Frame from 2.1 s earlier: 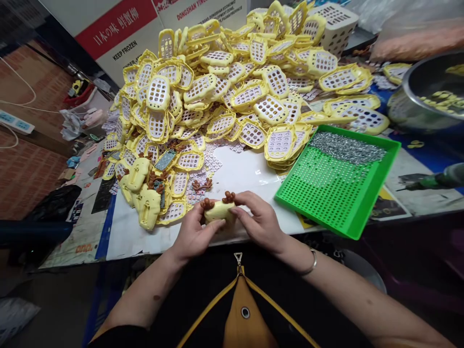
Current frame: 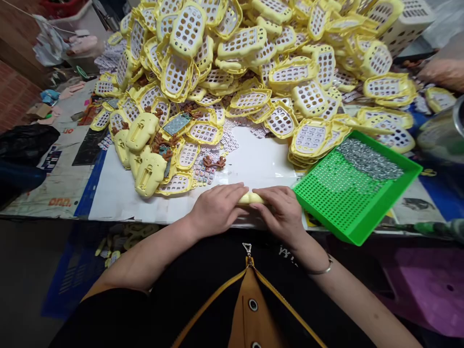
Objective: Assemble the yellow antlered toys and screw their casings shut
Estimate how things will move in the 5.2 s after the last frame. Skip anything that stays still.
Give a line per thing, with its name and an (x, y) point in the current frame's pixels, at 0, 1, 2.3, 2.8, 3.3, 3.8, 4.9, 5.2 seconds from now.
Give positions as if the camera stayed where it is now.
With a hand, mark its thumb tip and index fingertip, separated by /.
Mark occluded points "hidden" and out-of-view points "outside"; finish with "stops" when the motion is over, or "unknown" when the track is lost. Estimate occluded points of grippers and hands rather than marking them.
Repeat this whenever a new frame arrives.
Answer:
yellow antlered toy: (250, 199) (236, 188) (334, 206) (336, 201) (335, 202) (340, 202) (343, 205) (346, 204)
electric screwdriver: (446, 230) (446, 230) hidden hidden outside outside outside outside
left hand: (241, 206)/(245, 192) (228, 176)/(239, 177) (354, 197)/(348, 192) (359, 192)/(345, 187) (358, 192)/(342, 189) (368, 196)/(346, 188) (378, 201)/(353, 190) (385, 201)/(359, 191)
right hand: (252, 203)/(250, 194) (236, 216)/(247, 211) unknown

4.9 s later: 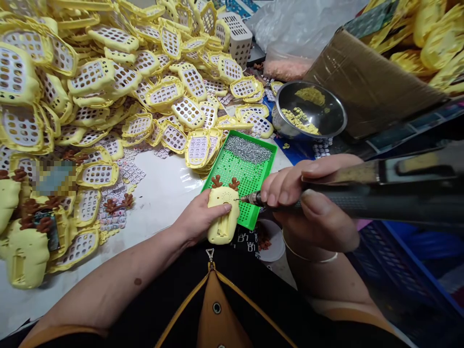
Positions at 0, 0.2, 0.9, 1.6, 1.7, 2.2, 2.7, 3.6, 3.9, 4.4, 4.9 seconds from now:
yellow antlered toy: (223, 215) (223, 214) (221, 212) (222, 213) (221, 214) (222, 220) (221, 222) (225, 225) (223, 218) (218, 206) (215, 199)
electric screwdriver: (370, 193) (361, 200) (380, 204) (352, 164) (350, 164) (374, 193) (353, 189) (365, 218) (375, 194) (349, 164) (373, 188)
left hand: (237, 206)/(231, 195) (238, 205)/(233, 195) (234, 201)/(231, 197) (234, 201)/(232, 196) (234, 202)/(232, 196) (239, 217)/(232, 207) (239, 221)/(233, 211) (242, 224)/(238, 215) (236, 206)/(232, 198) (227, 203)/(225, 190) (219, 194)/(216, 181)
right hand: (307, 195)/(314, 180) (269, 207)/(280, 193) (313, 209)/(320, 190) (273, 169)/(279, 158) (271, 169)/(276, 159) (340, 194)/(345, 184) (273, 210)/(280, 193) (293, 246)/(295, 231) (298, 196)/(307, 179) (271, 169)/(276, 159) (297, 187)/(306, 175)

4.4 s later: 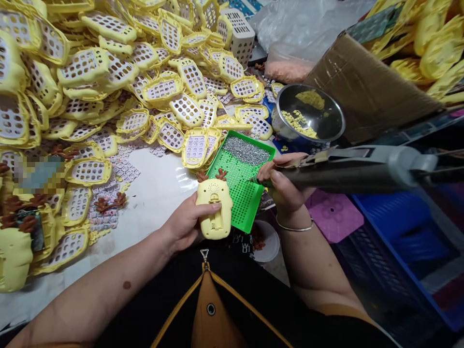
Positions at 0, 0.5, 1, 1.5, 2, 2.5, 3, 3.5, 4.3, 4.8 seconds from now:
yellow antlered toy: (215, 208) (212, 201) (211, 202) (214, 204) (216, 205) (213, 205) (216, 203) (214, 202) stops
electric screwdriver: (348, 170) (374, 197) (386, 263) (384, 234) (380, 226) (382, 235) (369, 227) (368, 289) (352, 170) (347, 169)
left hand: (224, 206)/(222, 192) (216, 196)/(213, 182) (218, 197)/(212, 182) (226, 208)/(217, 188) (230, 212)/(223, 190) (220, 199)/(218, 188) (229, 204)/(220, 189) (225, 198)/(226, 196) (218, 192)/(224, 192) (216, 192)/(222, 189)
right hand: (271, 173)/(277, 162) (298, 193)/(308, 181) (309, 271)/(316, 249) (311, 248)/(314, 228) (309, 246)/(311, 227) (319, 255)/(324, 231) (285, 238)/(289, 220) (261, 278)/(275, 284) (275, 172)/(281, 162) (273, 174)/(277, 164)

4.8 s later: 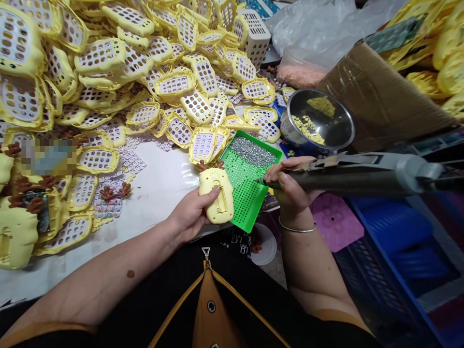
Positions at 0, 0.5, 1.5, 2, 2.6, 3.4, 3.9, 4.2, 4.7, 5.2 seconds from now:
yellow antlered toy: (216, 195) (216, 194) (216, 198) (193, 201) (137, 285) outside hidden hidden hidden hidden
electric screwdriver: (355, 175) (371, 276) (340, 284) (334, 283) hidden hidden (272, 262) stops
antlered yellow casing with circuit board: (15, 238) (15, 238) (15, 238) (15, 238) (15, 238) (15, 238) (20, 238) outside (105, 234) (111, 249)
yellow casing with white keypad: (202, 145) (202, 145) (202, 145) (202, 145) (202, 145) (202, 145) (202, 145) (204, 149) (151, 207) (162, 227)
left hand: (221, 189)/(226, 187) (226, 190)/(228, 184) (225, 196)/(226, 193) (204, 200)/(202, 192) (126, 329)/(129, 285) outside (48, 238)/(14, 219) outside (112, 217)/(119, 214) (120, 238)/(139, 219)
right hand: (280, 175)/(285, 165) (314, 286)/(320, 269) (236, 289)/(243, 300) (280, 335)/(289, 324) (151, 295)/(143, 274) (67, 231)/(82, 226) (106, 189)/(116, 184) (196, 169)/(198, 171) (155, 247)/(143, 245) (161, 229)/(146, 218)

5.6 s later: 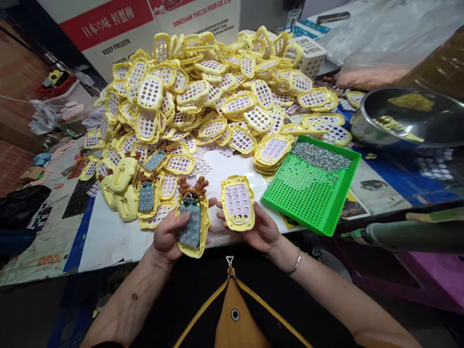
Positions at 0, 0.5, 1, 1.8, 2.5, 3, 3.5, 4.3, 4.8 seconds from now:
antlered yellow casing with circuit board: (192, 223) (213, 247) (187, 223) hidden hidden hidden (210, 213) (206, 212) (200, 199)
yellow casing with white keypad: (238, 203) (237, 202) (242, 198) (246, 199) (245, 199) (246, 196) (252, 198) (245, 203) (227, 204)
left hand: (196, 216)/(211, 202) (210, 249)/(231, 223) (194, 208)/(192, 190) (240, 209)/(238, 201) (236, 215)/(245, 209) (238, 228)/(242, 210) (214, 223)/(203, 193) (192, 197)/(218, 200) (201, 207)/(203, 179)
right hand: (250, 202)/(228, 196) (249, 202)/(227, 193) (258, 199)/(233, 188) (257, 208)/(242, 190) (258, 206)/(242, 191) (259, 204)/(244, 188) (267, 204)/(241, 188) (261, 206)/(233, 195) (235, 216)/(222, 194)

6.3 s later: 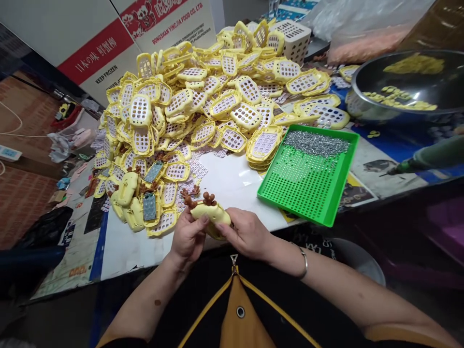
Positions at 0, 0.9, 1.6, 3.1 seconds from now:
antlered yellow casing with circuit board: (210, 213) (208, 222) (210, 222) (209, 209)
yellow casing with white keypad: (216, 225) (210, 214) (219, 217) (213, 202)
left hand: (209, 215)/(206, 201) (214, 226)/(210, 213) (219, 228)/(210, 214) (215, 218)/(210, 202)
right hand: (218, 224)/(222, 226) (213, 225)/(208, 217) (213, 224)/(209, 217) (219, 210)/(213, 199)

